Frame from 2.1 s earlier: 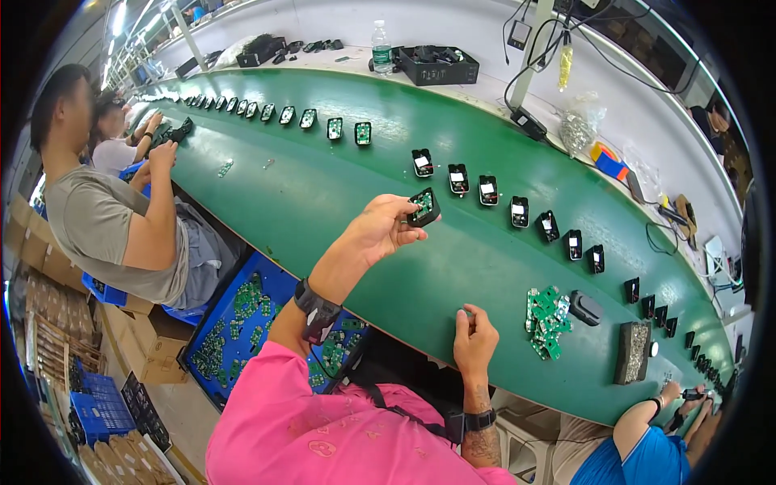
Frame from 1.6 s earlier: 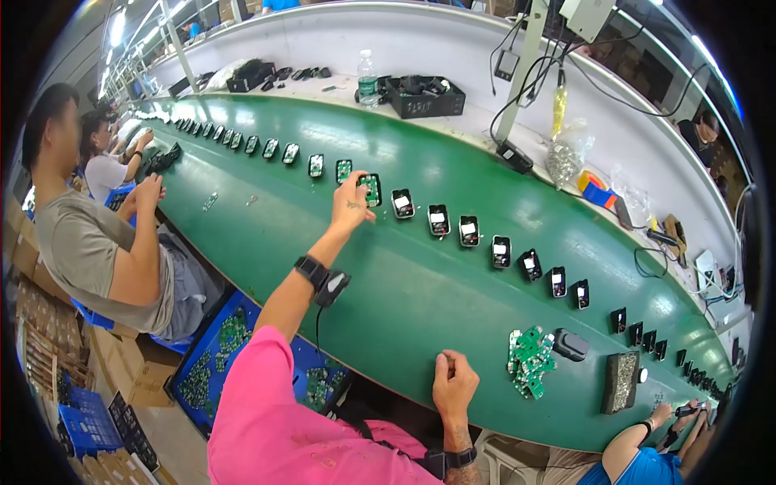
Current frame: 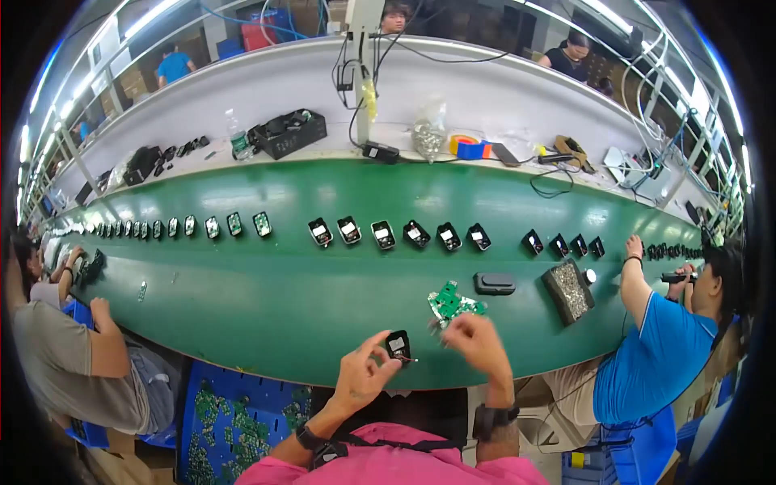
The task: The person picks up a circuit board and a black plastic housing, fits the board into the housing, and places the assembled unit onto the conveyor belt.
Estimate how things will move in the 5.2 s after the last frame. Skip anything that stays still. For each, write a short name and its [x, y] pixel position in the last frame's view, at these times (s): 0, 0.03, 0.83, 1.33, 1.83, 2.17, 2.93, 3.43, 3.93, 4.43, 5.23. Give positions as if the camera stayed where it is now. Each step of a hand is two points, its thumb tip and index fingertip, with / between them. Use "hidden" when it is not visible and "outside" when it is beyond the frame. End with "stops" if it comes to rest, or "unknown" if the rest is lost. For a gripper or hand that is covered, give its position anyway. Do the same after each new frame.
black plastic housing: [398, 347] [397, 347] [401, 344] [403, 345] [404, 337] [403, 340] [412, 325] [420, 333] [419, 325] stops
green circuit board: [440, 325] [423, 346] [424, 359] [431, 362] [420, 355] [406, 350] [409, 324] [410, 333] [414, 331] [419, 337] [418, 339]
left hand: [397, 364]/[386, 335] [400, 366]/[392, 340] [373, 365]/[374, 360] [400, 368]/[401, 348] [409, 357]/[414, 348] [386, 358]/[380, 324] [408, 336]/[405, 308] [414, 340]/[414, 314] [415, 338]/[413, 311] [415, 346]/[411, 313] [412, 346]/[415, 319]
right hand: [445, 336]/[449, 334] [437, 349]/[441, 346] [437, 358]/[441, 366] [440, 359]/[443, 367] [433, 354]/[435, 361] [419, 348]/[422, 351] [426, 330]/[426, 321] [418, 332]/[418, 326] [428, 337]/[429, 337] [428, 346]/[433, 347] [424, 344]/[424, 342]

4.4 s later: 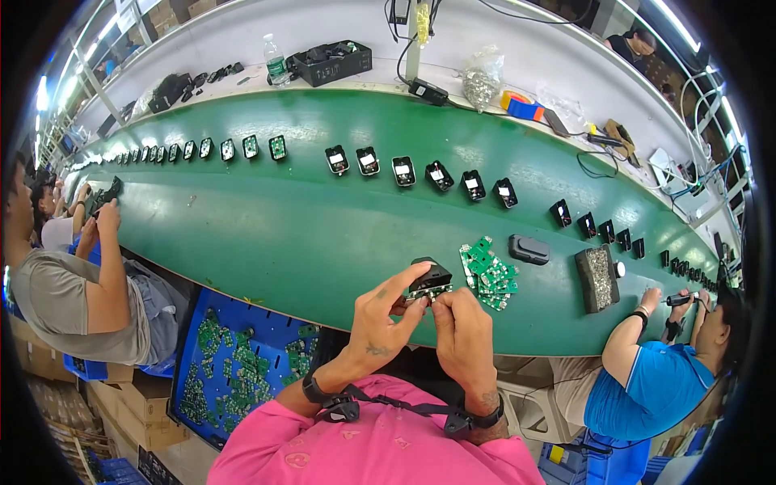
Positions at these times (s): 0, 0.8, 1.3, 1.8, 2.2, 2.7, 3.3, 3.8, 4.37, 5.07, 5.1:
black plastic housing: [429, 278] [426, 279] [420, 281] [429, 290] [438, 304] [441, 300] [436, 298] [434, 293] [299, 156] stops
green circuit board: [428, 292] [427, 295] [420, 289] [422, 299] [431, 325] [440, 313] [436, 300] [433, 292] [299, 156] stops
black plastic housing: [337, 159] [337, 159] [337, 159] [337, 159] [337, 159] [337, 159] [337, 159] [337, 159] [337, 159] [341, 172] [356, 188]
left hand: [421, 302]/[424, 263] [418, 301]/[427, 271] [417, 297]/[416, 261] [423, 309]/[429, 273] [423, 315]/[437, 279] [422, 312]/[437, 278] [425, 297]/[429, 274] [420, 296]/[426, 272] [294, 158]/[292, 145] [345, 189]/[341, 152] [354, 209]/[354, 168]
right hand: [436, 305]/[440, 307] [432, 302]/[433, 299] [433, 292]/[439, 294] [428, 303]/[430, 302] [434, 316]/[437, 321] [444, 302]/[447, 309] [439, 296]/[443, 292] [436, 292]/[440, 266] [375, 290]/[383, 274] [459, 264]/[464, 272] [470, 257]/[476, 265]

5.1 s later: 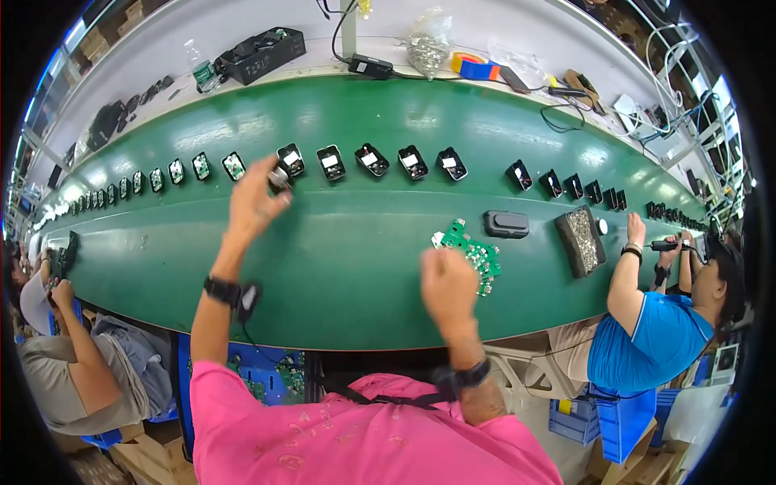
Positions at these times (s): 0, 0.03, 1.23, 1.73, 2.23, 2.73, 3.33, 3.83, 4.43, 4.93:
black plastic housing: [279, 179] [298, 195] [380, 279] [380, 279] [380, 279] [390, 278] [381, 290] [383, 292] [398, 308] [399, 298]
green circuit board: hidden hidden [376, 312] [385, 305] [387, 293] [384, 276] [381, 286] [378, 294] [391, 309] [404, 307]
left hand: [288, 195]/[275, 155] [302, 216]/[292, 171] [339, 323]/[336, 310] [343, 314]/[343, 302] [350, 307]/[345, 283] [382, 288]/[382, 256] [390, 288]/[388, 268] [375, 300]/[376, 271] [400, 313]/[392, 273] [397, 320]/[376, 274]
right hand: [427, 255]/[434, 261] [438, 244]/[446, 251] [393, 316]/[398, 313] [402, 304]/[407, 301] [402, 286]/[406, 285] [398, 269]/[402, 268] [394, 291]/[393, 284] [394, 301]/[392, 283] [402, 310]/[395, 303] [415, 317]/[416, 314]

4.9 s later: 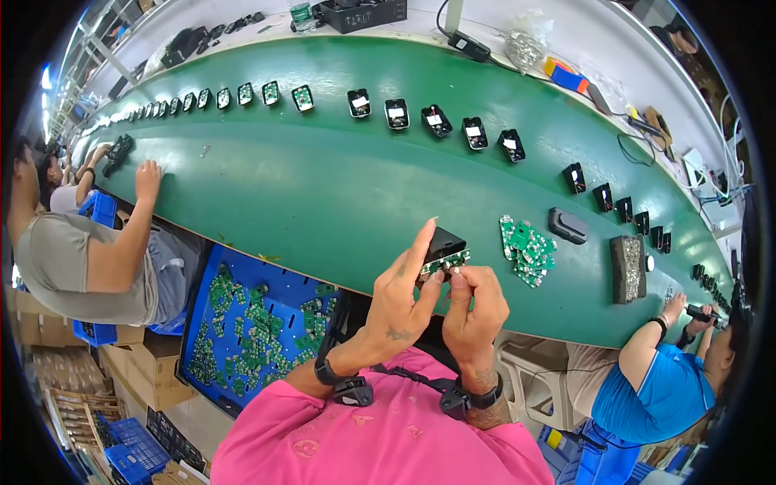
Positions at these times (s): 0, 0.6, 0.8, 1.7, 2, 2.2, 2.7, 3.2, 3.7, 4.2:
black plastic housing: [444, 247] [455, 253] [462, 255] [458, 265] [444, 283] [446, 278] [442, 275] [470, 277] [459, 284] [459, 281]
green circuit board: [445, 262] [454, 269] [460, 270] [454, 271] [433, 289] [429, 288] [439, 293] [464, 288] [457, 287] [458, 280]
left hand: [434, 274]/[428, 220] [441, 280]/[437, 223] [445, 281]/[447, 225] [445, 283]/[448, 237] [439, 302]/[445, 261] [443, 295]/[444, 257] [431, 284]/[439, 252] [447, 292]/[467, 260] [447, 283]/[455, 263] [445, 279]/[451, 259]
right hand: [453, 275]/[454, 272] [458, 285]/[462, 283] [464, 285]/[467, 283] [467, 286]/[476, 280] [449, 298]/[461, 299] [431, 303]/[445, 297] [447, 283]/[447, 294] [469, 279]/[471, 290] [466, 282]/[473, 285] [463, 278]/[469, 255]

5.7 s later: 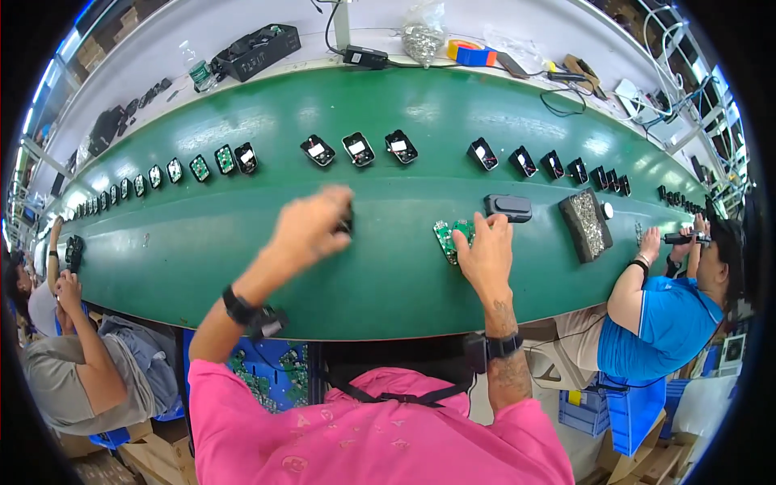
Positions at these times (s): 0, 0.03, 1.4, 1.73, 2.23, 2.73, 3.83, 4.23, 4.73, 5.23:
black plastic housing: [344, 218] [355, 236] [377, 256] [379, 261] [385, 264] [393, 273] [420, 279] [423, 284] [422, 281] [410, 288]
green circuit board: hidden hidden [373, 279] [376, 262] [373, 273] [386, 286] [421, 298] stops
left hand: [343, 236]/[344, 200] [350, 252]/[353, 212] [334, 304]/[333, 289] [374, 274]/[370, 239] [382, 279]/[379, 246] [393, 291]/[383, 254] [406, 305]/[414, 270] [412, 312]/[424, 277] [417, 304]/[402, 264] [401, 283]/[411, 269]
right hand: [465, 235]/[478, 226] [462, 235]/[474, 225] [387, 277]/[394, 279] [391, 260]/[397, 263] [384, 277]/[383, 267] [401, 278]/[400, 275] [426, 308]/[428, 305] [428, 312]/[428, 308] [443, 294]/[445, 294] [434, 307]/[431, 299]

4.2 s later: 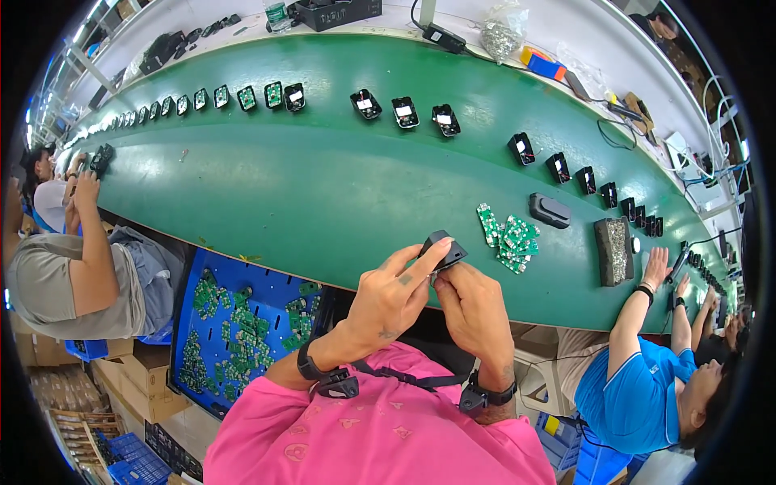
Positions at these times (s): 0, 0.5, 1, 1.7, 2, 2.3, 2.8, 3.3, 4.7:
black plastic housing: [444, 251] [443, 251] [429, 256] [465, 277] [458, 284] [451, 277] [494, 302] [530, 327] [482, 285]
green circuit board: [438, 266] [439, 268] [438, 275] [482, 296] [467, 306] [453, 293] [484, 307] [522, 325] [479, 289]
left hand: [424, 278]/[447, 242] [431, 273]/[427, 230] [421, 248]/[435, 239] [468, 298]/[471, 256] [459, 296]/[462, 255] [449, 272]/[455, 239] [479, 304]/[497, 271] [506, 332]/[530, 302] [473, 286]/[487, 263]
right hand: [440, 283]/[442, 279] [459, 271]/[461, 272] [447, 282]/[446, 274] [499, 290]/[488, 302] [488, 302]/[480, 304] [465, 300]/[461, 302] [500, 311]/[492, 318] [535, 332]/[526, 339] [495, 283]/[495, 281]

